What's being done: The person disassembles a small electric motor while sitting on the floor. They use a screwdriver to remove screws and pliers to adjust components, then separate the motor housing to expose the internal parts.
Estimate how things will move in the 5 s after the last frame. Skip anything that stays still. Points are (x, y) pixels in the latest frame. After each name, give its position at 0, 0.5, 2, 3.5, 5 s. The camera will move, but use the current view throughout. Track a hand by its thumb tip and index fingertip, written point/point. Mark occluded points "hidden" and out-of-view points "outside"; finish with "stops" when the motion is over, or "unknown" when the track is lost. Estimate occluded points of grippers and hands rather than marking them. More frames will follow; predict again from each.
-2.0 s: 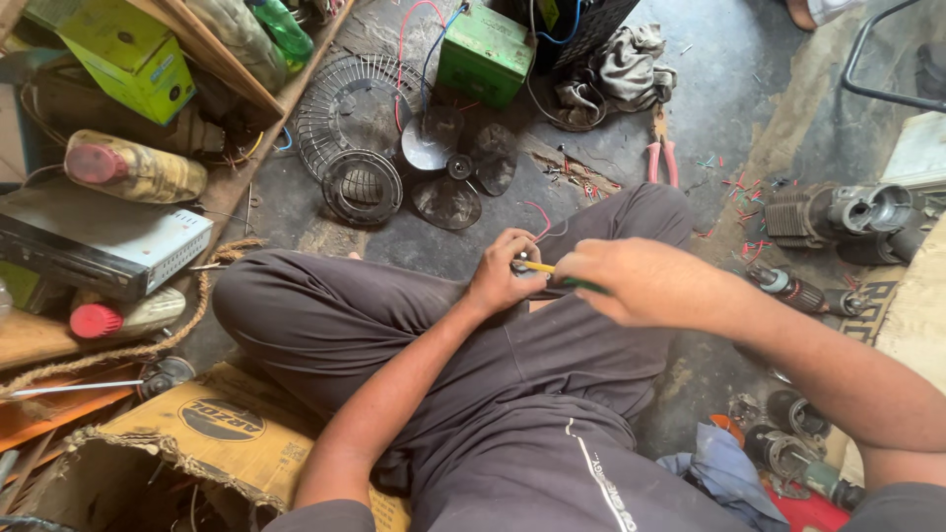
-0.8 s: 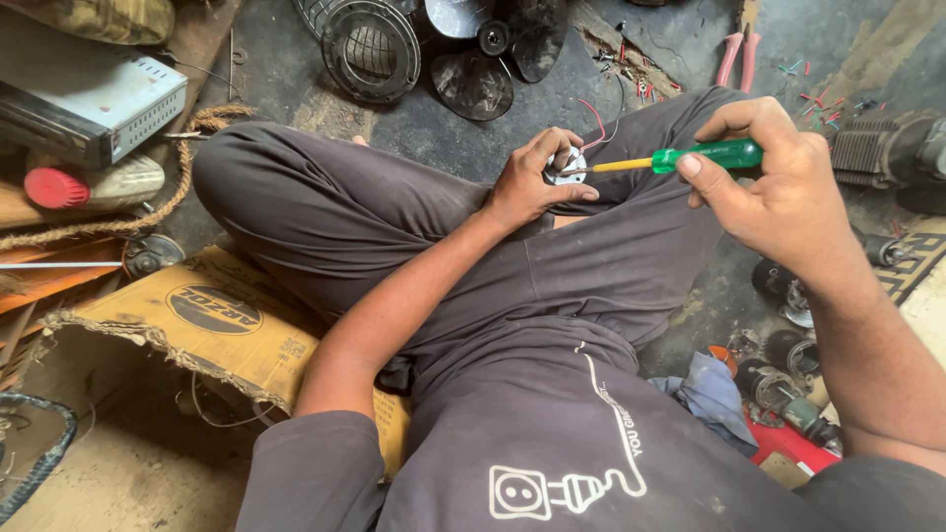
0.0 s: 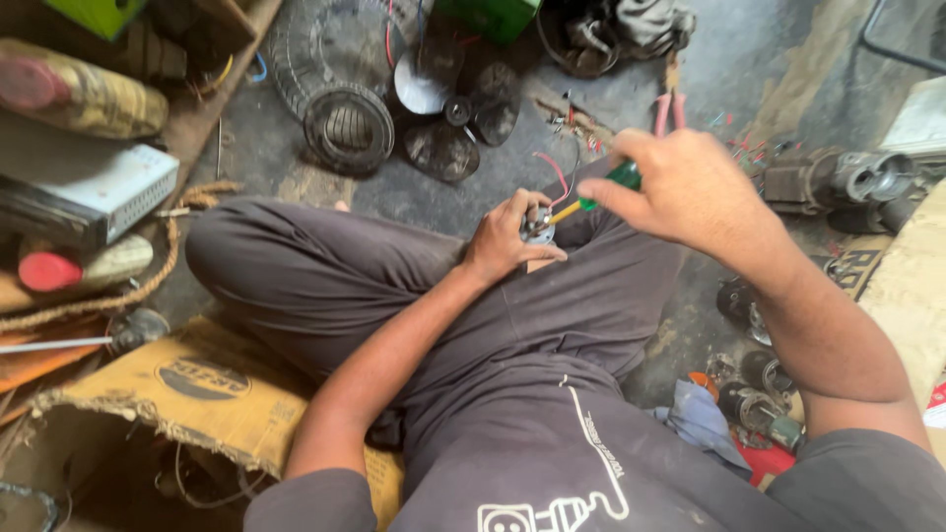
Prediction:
small black electric motor: (537, 226) (554, 208) (548, 225) (550, 213) (547, 203)
green-handled screwdriver: (594, 198) (629, 176) (621, 200) (627, 174) (574, 178)
left hand: (565, 257)/(541, 202) (584, 239)/(558, 185) (575, 252)/(556, 202) (551, 230)/(544, 202) (546, 188)/(553, 178)
right hand: (587, 195)/(625, 163) (637, 165)/(672, 149) (633, 200)/(644, 183) (577, 210)/(582, 198) (563, 186)/(565, 173)

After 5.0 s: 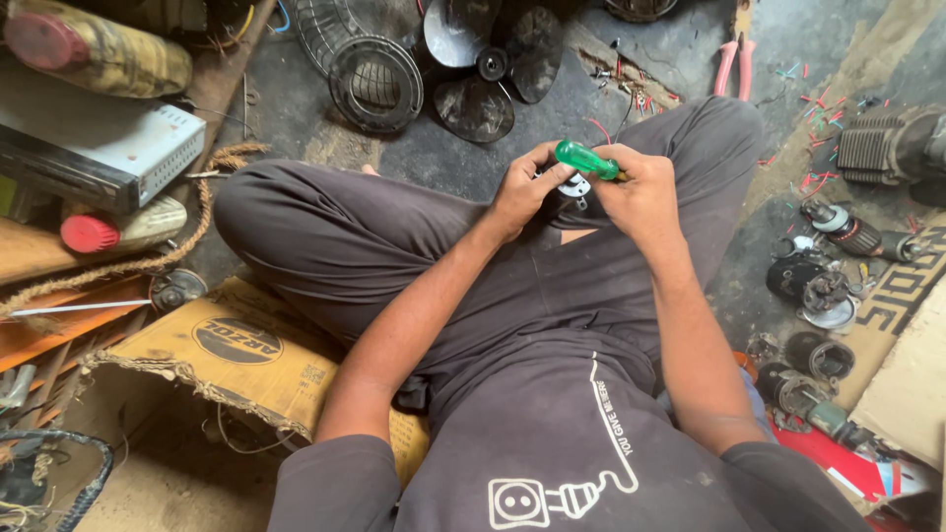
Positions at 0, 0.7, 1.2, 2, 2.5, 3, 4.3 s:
small black electric motor: (571, 183) (571, 171) (559, 168) (575, 200) (580, 201) (585, 203) (505, 129)
green-handled screwdriver: (599, 166) (625, 57) (634, 69) stops
pink-handled pliers: (736, 47) (736, 47) (736, 47) (736, 47) (736, 47) (736, 47) (605, 120)
left hand: (570, 166)/(579, 154) (584, 200)/(577, 139) (563, 194)/(564, 134) (578, 223)/(582, 164) (584, 227)/(582, 155) (582, 223)/(589, 167) (530, 151)/(504, 100)
right hand: (588, 169)/(591, 154) (621, 44)/(620, 29) (585, 177)/(589, 127) (579, 215)/(577, 170) (562, 224)/(582, 172) (577, 227)/(585, 182) (610, 165)/(610, 144)

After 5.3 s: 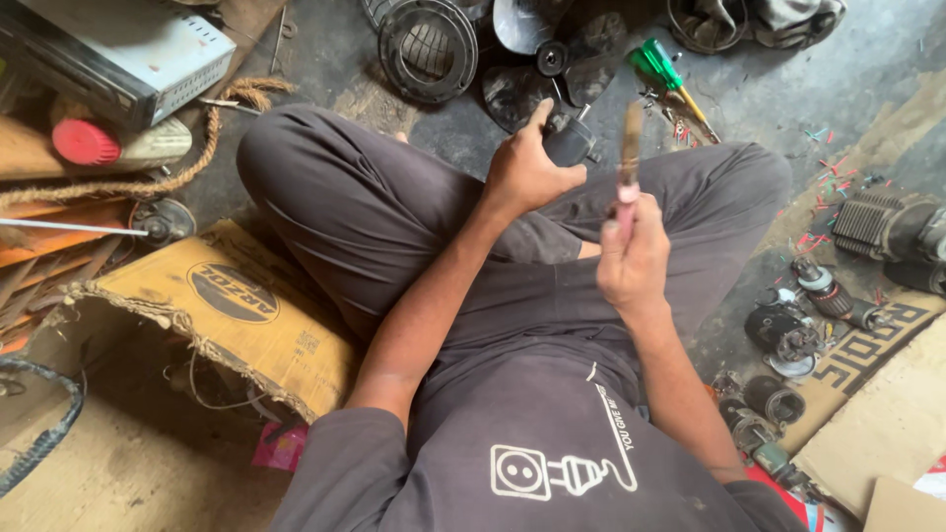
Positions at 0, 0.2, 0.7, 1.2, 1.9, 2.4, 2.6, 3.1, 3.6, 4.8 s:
small black electric motor: (569, 142) (565, 145) (576, 147) (575, 161) (586, 163) (582, 157) (583, 163) (586, 153) (592, 158) (575, 140)
pink-handled pliers: (628, 185) (615, 170) (632, 205) (621, 183) (647, 196) (668, 220) (632, 189) (676, 253) (732, 214) (699, 229)
left hand: (582, 166)/(544, 96) (581, 176)/(545, 98) (584, 178)/(552, 101) (586, 195)/(563, 112) (594, 191)/(587, 102) (597, 182)/(582, 125) (597, 190)/(585, 131) (599, 184)/(588, 122) (606, 195)/(611, 123) (601, 178)/(591, 104)
right hand: (611, 211)/(618, 194) (605, 210)/(612, 187) (613, 230)/(624, 206) (605, 222)/(614, 217) (630, 231)/(639, 236) (644, 241)/(656, 207) (618, 229)/(636, 232) (641, 271)/(662, 230) (677, 256)/(699, 244) (657, 314)/(665, 237)

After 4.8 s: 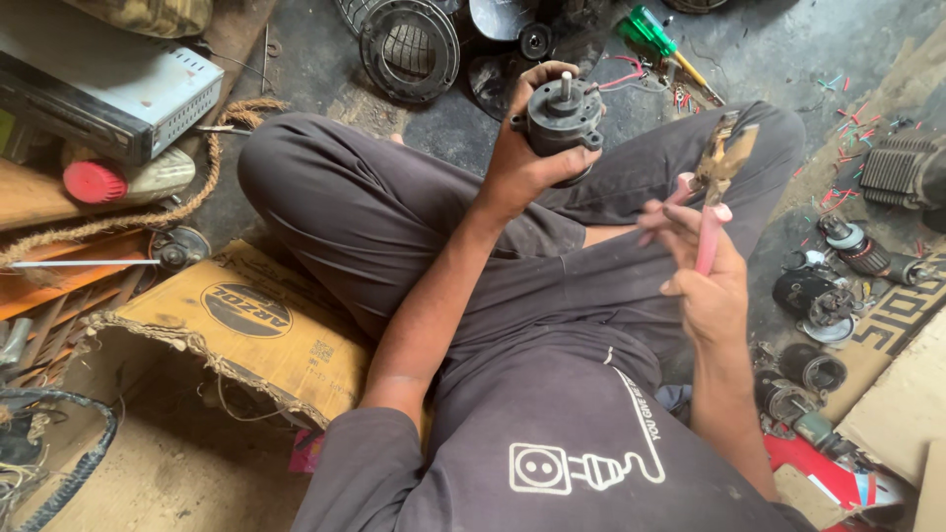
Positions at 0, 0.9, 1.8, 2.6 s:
small black electric motor: (562, 117) (544, 126) (638, 225) (632, 228)
pink-handled pliers: (705, 195) (656, 217) (636, 303) (636, 303)
left hand: (593, 153)/(574, 76) (556, 117)/(576, 92) (621, 248)/(657, 200) (615, 253)/(648, 202)
right hand: (670, 289)/(670, 207) (678, 268)/(656, 221) (643, 275)/(684, 214) (642, 248)/(655, 222)

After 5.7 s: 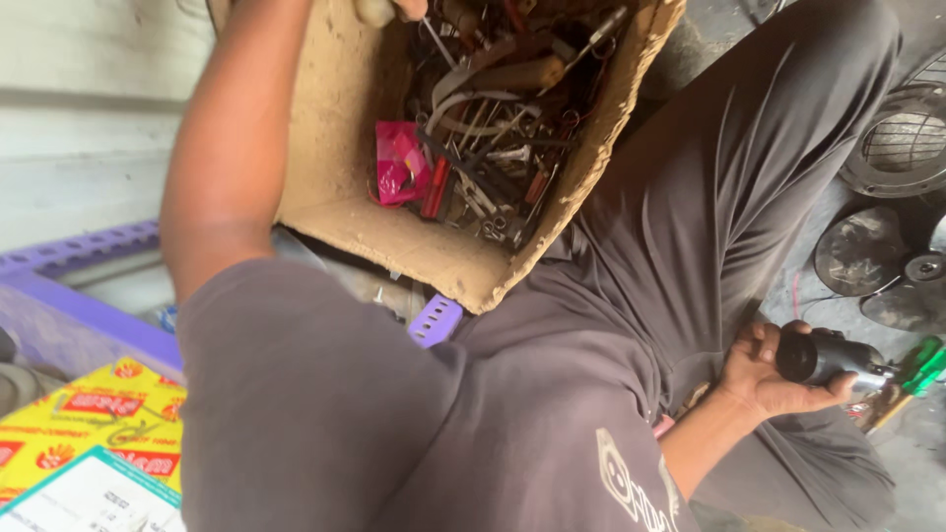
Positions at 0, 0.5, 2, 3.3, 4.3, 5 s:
small black electric motor: (831, 359) (795, 352) (788, 318) (791, 338) (772, 358) (748, 367)
thin screwdriver with pale handle: (414, 18) (820, 161) hidden hidden (840, 474) (791, 421)
left hand: (444, 30)/(434, 14) (831, 189)/(794, 176) unknown
right hand: (862, 379)/(829, 348) (788, 363)/(799, 329) (775, 309)/(784, 295) (838, 361)/(855, 356) (823, 475)/(845, 460) (787, 430)/(790, 407)

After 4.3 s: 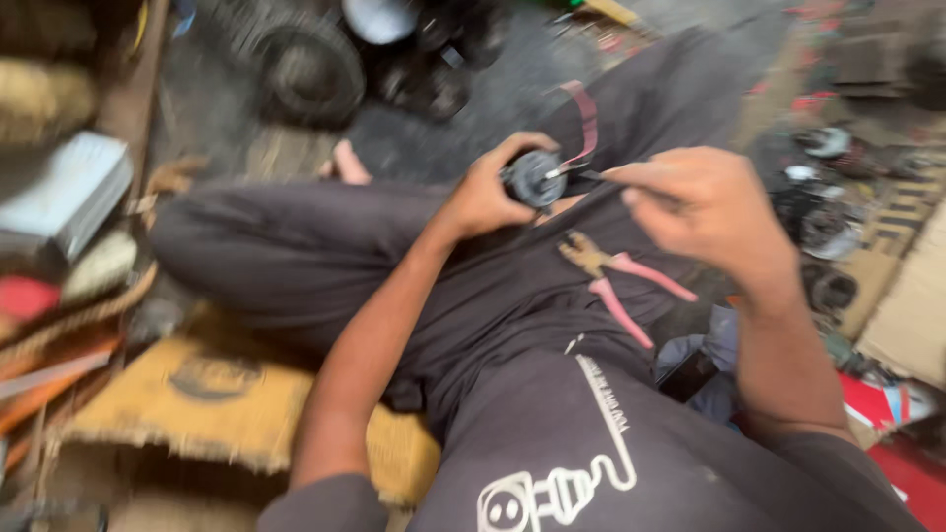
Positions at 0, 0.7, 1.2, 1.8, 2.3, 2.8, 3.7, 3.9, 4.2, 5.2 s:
small black electric motor: (534, 177) (545, 197) (547, 200) (542, 195) (537, 184) (549, 204) (552, 199) (545, 191) (540, 177) (535, 167)
thin screwdriver with pale handle: (628, 180) (591, 183) (582, 189) (584, 190) (594, 167) (603, 179) (593, 151) (619, 154) (621, 196) (602, 192)
left hand: (540, 217)/(550, 150) (541, 223)/(566, 172) (543, 223)/(567, 172) (537, 219)/(563, 167) (537, 218)/(561, 158) (537, 229)/(569, 175) (539, 230)/(568, 169) (541, 222)/(566, 166) (537, 215)/(565, 156) (537, 206)/(559, 143)
right hand: (630, 195)/(612, 176) (598, 191)/(577, 180) (588, 197)/(573, 186) (591, 197)/(570, 184) (586, 165)/(575, 155) (593, 189)/(579, 176) (592, 168)/(571, 161) (626, 170)/(605, 157) (607, 199)/(597, 182) (585, 189)/(578, 173)

